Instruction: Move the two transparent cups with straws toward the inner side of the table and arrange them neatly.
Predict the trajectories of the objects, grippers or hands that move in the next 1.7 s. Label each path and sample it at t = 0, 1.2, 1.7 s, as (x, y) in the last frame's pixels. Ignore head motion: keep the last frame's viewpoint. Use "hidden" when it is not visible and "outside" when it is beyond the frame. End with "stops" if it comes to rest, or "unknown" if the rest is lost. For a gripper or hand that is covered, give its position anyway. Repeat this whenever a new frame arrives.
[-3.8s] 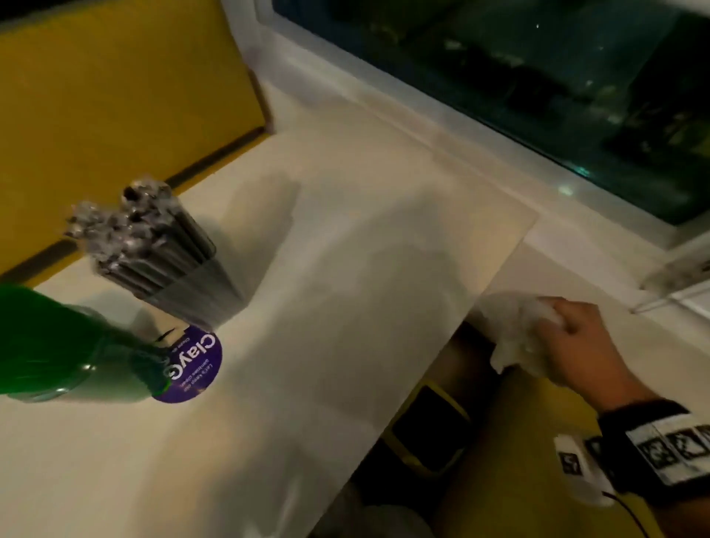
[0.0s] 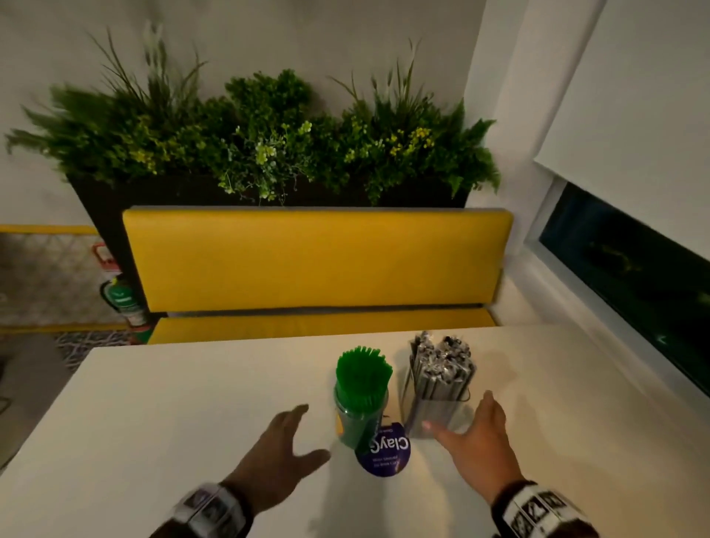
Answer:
transparent cup of green straws: (361, 399) (341, 325) (341, 324)
transparent cup of wrapped dark straws: (437, 386) (417, 316) (415, 316)

